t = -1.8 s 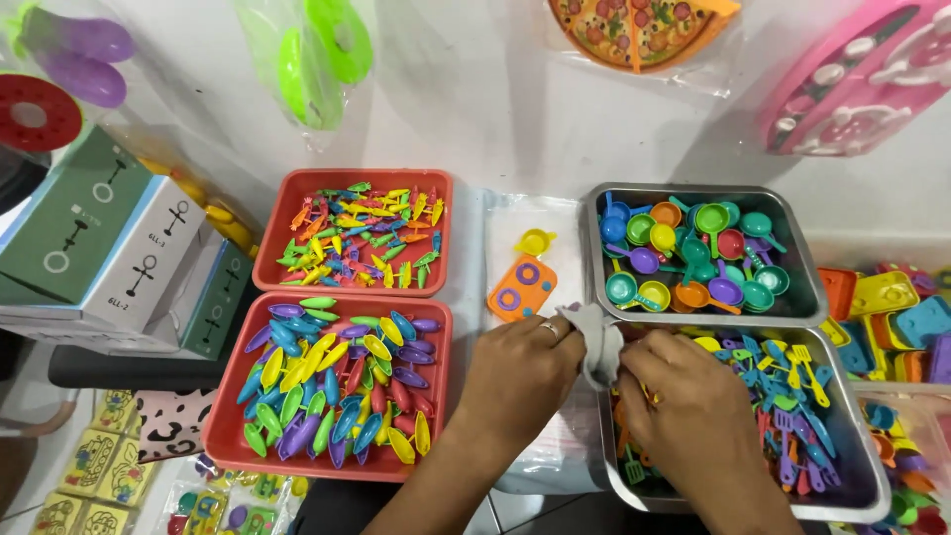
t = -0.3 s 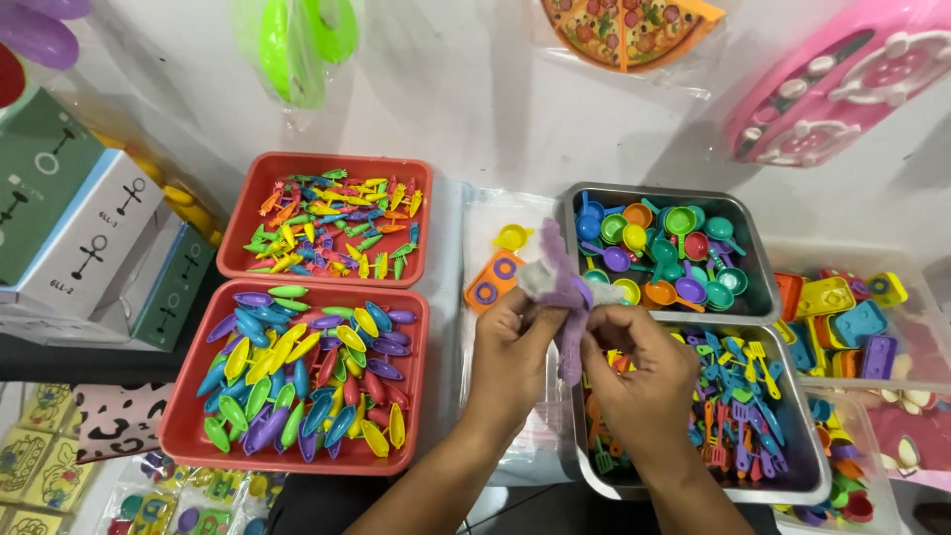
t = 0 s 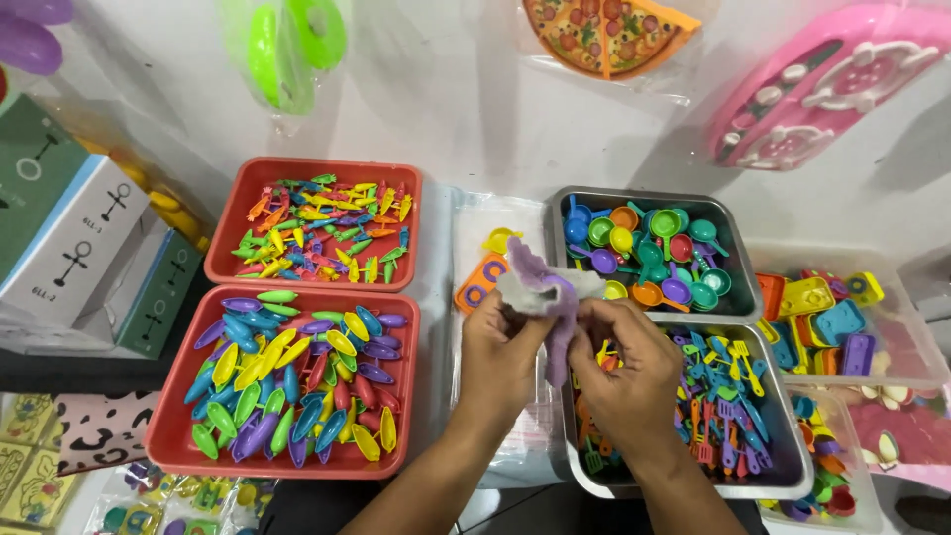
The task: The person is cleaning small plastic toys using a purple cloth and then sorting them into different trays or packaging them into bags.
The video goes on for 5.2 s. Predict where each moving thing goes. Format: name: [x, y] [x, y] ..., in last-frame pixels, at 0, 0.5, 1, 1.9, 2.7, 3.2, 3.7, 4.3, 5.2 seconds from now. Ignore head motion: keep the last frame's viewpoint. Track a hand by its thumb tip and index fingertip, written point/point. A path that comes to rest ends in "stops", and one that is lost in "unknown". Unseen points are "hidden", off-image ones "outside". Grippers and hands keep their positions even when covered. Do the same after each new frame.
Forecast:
purple and grey cloth: [547, 297] [583, 360] [578, 308] [588, 320] [465, 261] [182, 266] [116, 278] [70, 284] [164, 252]
purple toy frying pan: [563, 296] hidden hidden hidden [635, 281] [545, 296] stops
left hand: [553, 311]/[554, 299] [563, 352]/[567, 340] [546, 315]/[539, 307] [582, 343]/[587, 340] [461, 282]/[466, 250] [186, 252]/[214, 250] [119, 274]/[120, 267] [74, 279]/[88, 272] [159, 258]/[161, 249]
right hand: [574, 337]/[575, 312] [594, 366]/[602, 345] [619, 350]/[621, 337] [610, 333]/[615, 304] [641, 293]/[642, 273] [536, 279]/[543, 249] [413, 253]/[412, 241] [336, 224]/[332, 211] [650, 283]/[649, 267]

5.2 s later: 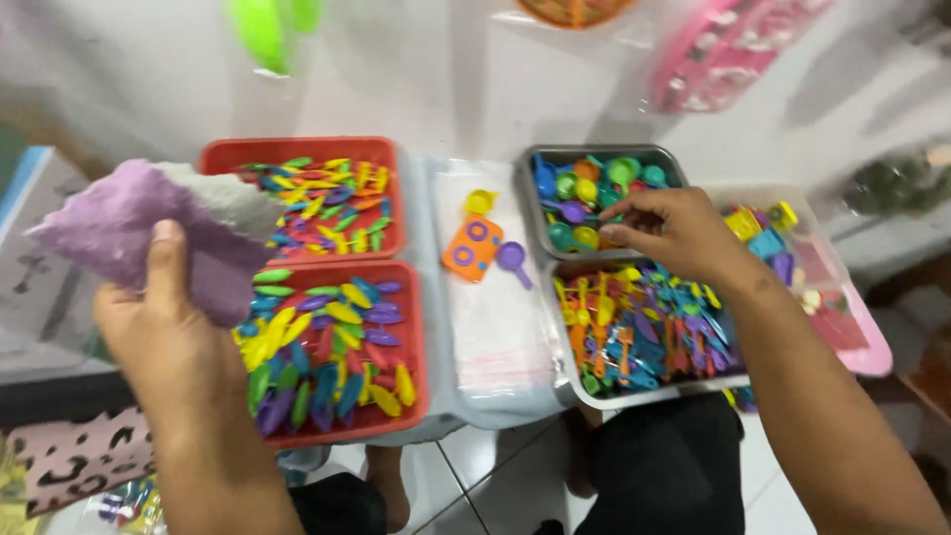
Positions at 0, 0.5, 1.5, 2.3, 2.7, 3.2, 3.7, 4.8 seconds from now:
purple and grey cloth: [161, 230] [248, 224] [280, 218] [525, 259] [534, 286] [543, 286] [528, 281] [553, 284]
purple toy utensil set: hidden hidden hidden [564, 267] [570, 265] [595, 297] [601, 286] [593, 308]
left hand: [159, 235]/[155, 228] [227, 222]/[228, 210] [280, 218]/[280, 203] [555, 265]/[547, 270] [562, 303]/[552, 301] [560, 301]/[555, 292] [520, 270]/[531, 293] [554, 298]/[564, 281]
right hand: [611, 234]/[607, 221] [614, 329]/[617, 293] [649, 328]/[637, 312] [566, 271]/[567, 243] [569, 282]/[568, 260] [592, 272]/[592, 258] [609, 251]/[612, 238] [581, 268]/[574, 253]

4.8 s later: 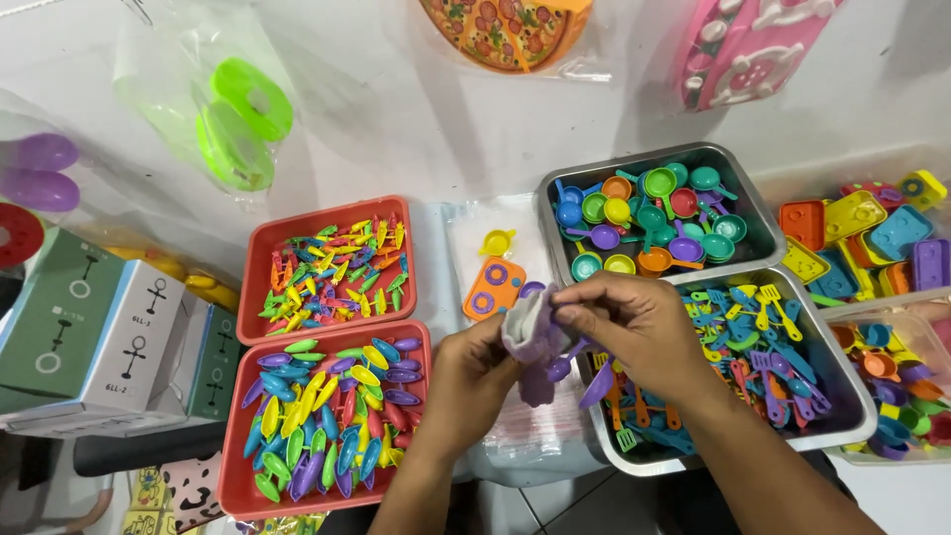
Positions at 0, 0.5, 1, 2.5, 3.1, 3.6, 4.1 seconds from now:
purple and grey cloth: [535, 339] [527, 339] [514, 332] [529, 338] [523, 332] [524, 337] [524, 340]
purple toy utensil set: [580, 364] [560, 368] [554, 367] [545, 298] [542, 298] [544, 290] [543, 298]
left hand: [538, 354]/[545, 335] [532, 343]/[535, 325] [519, 337]/[524, 318] [533, 334]/[529, 317] [526, 333]/[529, 318] [527, 330]/[525, 329] [544, 335]/[537, 337]
right hand: [563, 319]/[554, 302] [560, 335]/[527, 307] [548, 337]/[540, 309] [568, 327]/[577, 319] [566, 325]/[574, 314] [571, 317]/[578, 305] [556, 327]/[565, 319]

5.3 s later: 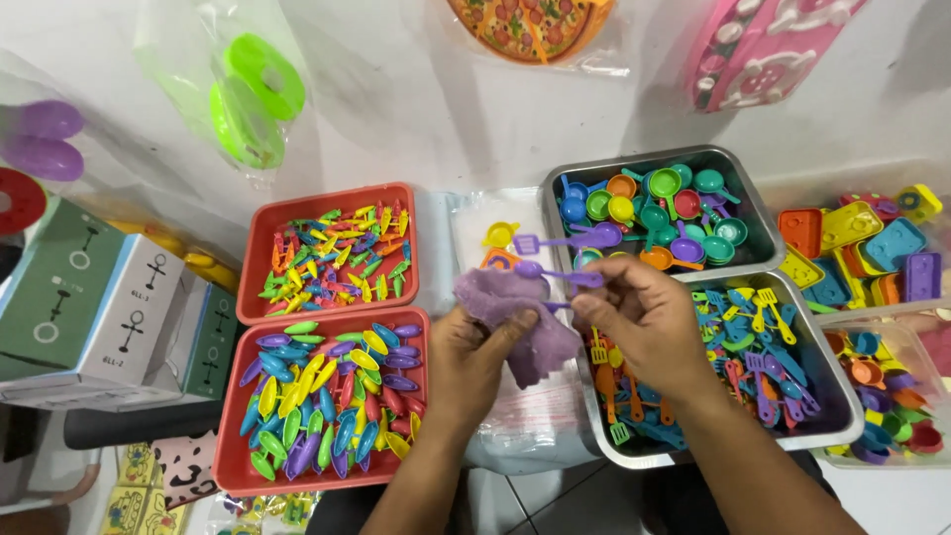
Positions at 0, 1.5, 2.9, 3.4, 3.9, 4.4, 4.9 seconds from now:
purple and grey cloth: [520, 320] [534, 341] [525, 353] [384, 300] [484, 329] [548, 366] [548, 316]
purple toy utensil set: [560, 270] [582, 344] [539, 320] [529, 336] [513, 342] [496, 349] [476, 356]
left hand: [529, 315]/[526, 320] [557, 351]/[543, 347] [530, 339]/[523, 327] [333, 280]/[375, 256] [485, 313]/[494, 311] [526, 334]/[513, 314] [475, 301]/[485, 300]
right hand: [576, 298]/[580, 284] [568, 315]/[569, 280] [557, 330]/[553, 317] [553, 325]/[543, 310] [497, 356]/[510, 267] [530, 333]/[533, 315] [576, 276]/[587, 266]

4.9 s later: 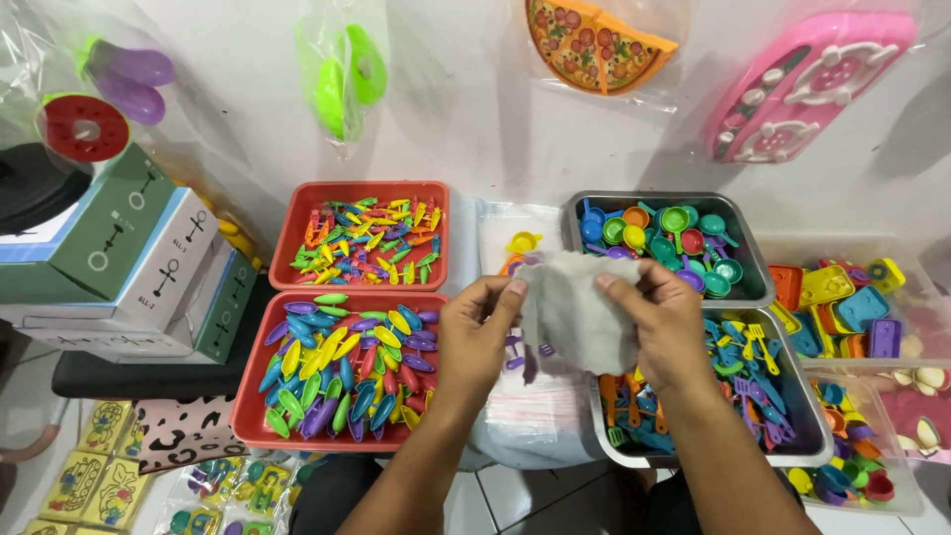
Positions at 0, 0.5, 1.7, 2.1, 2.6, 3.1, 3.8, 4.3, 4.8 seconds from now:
purple and grey cloth: [580, 312] [553, 319] [586, 344] [580, 337] [627, 294] [636, 292] [590, 304] [593, 309] [590, 316]
small yellow plastic toy: hidden hidden hidden hidden hidden [389, 191] [572, 299] hidden hidden
left hand: [519, 288]/[527, 288] [552, 299]/[556, 294] [565, 358]/[546, 345] [539, 338]/[536, 319] [358, 232]/[346, 214] [393, 207]/[379, 209] [592, 305]/[588, 295] [573, 314]/[577, 298] [572, 315]/[573, 300]
right hand: [607, 281]/[616, 274] [565, 297]/[568, 302] [609, 322]/[603, 308] [587, 341]/[572, 323] [636, 301]/[630, 280] [639, 298]/[638, 280] [599, 321]/[600, 281] [603, 310]/[596, 295] [602, 320]/[597, 301]

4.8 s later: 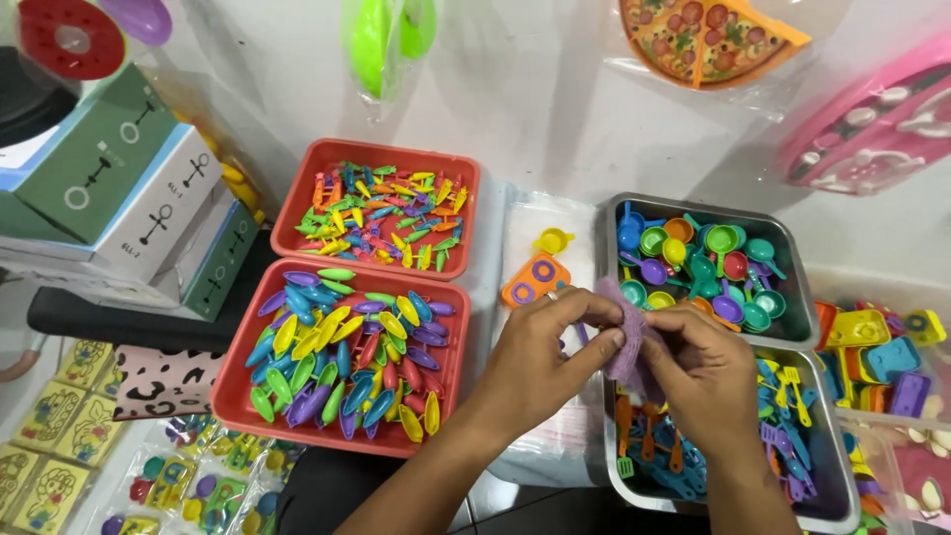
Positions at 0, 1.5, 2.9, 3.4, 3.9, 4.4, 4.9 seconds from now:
purple and grey cloth: [630, 342] [628, 375] [669, 353] [641, 340] [655, 337] [656, 363] [657, 369]
small yellow plastic toy: hidden hidden [633, 325] [621, 321] [616, 301] [638, 321] [643, 346]
left hand: [615, 341]/[617, 323] [614, 354]/[628, 337] [618, 345]/[616, 334] [619, 340]/[617, 326] [612, 327]/[604, 315] [639, 345]/[631, 334] [635, 355]/[628, 313]
right hand: [638, 345]/[635, 322] [636, 355]/[633, 355] [686, 340]/[689, 316] [631, 357]/[640, 319] [707, 336]/[673, 310] [649, 358]/[648, 329] [659, 365]/[655, 346]

